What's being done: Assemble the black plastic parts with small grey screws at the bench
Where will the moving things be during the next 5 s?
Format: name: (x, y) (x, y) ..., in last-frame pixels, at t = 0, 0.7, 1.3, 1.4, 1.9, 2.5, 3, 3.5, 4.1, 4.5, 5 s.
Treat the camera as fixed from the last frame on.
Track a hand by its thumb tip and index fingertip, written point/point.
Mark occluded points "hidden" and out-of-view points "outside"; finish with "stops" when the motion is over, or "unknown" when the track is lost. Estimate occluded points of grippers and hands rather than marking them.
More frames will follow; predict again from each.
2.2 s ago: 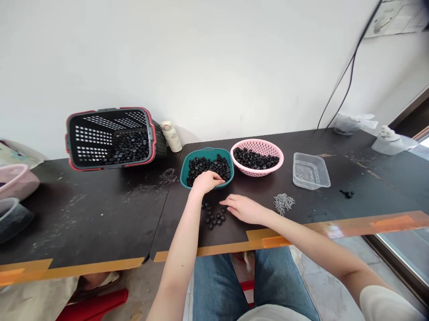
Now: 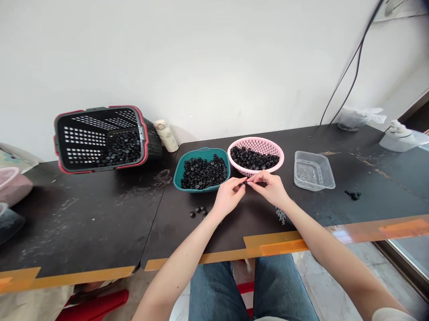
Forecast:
small black plastic cap: hidden hidden (266, 163) (266, 163) (260, 160) (246, 177) (244, 179) (245, 178) (243, 185) (247, 182) (245, 181)
right hand: (250, 184)/(256, 185) (251, 185)/(254, 181) (266, 164)/(264, 166) (265, 165)/(264, 166) (260, 159)/(257, 156) (249, 173)/(247, 172) (247, 177)/(246, 176) (248, 176)/(245, 176) (246, 183)/(239, 183) (249, 181)/(244, 175) (248, 185)/(248, 181)

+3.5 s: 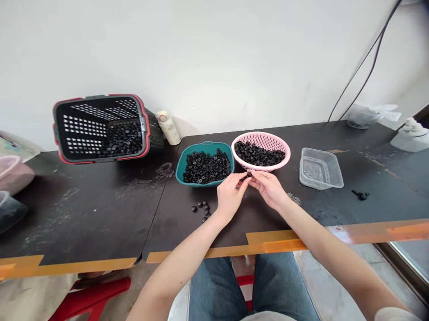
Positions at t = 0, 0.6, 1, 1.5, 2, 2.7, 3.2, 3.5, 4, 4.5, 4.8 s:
right hand: (253, 172)/(250, 172) (252, 178)/(244, 178) (255, 177)/(249, 170) (253, 181)/(254, 177) (255, 180)/(256, 178) (254, 180)/(251, 181) (253, 179)/(251, 175) (254, 179)/(254, 179) (255, 178)/(255, 178) (253, 177)/(246, 179) (254, 180)/(248, 183)

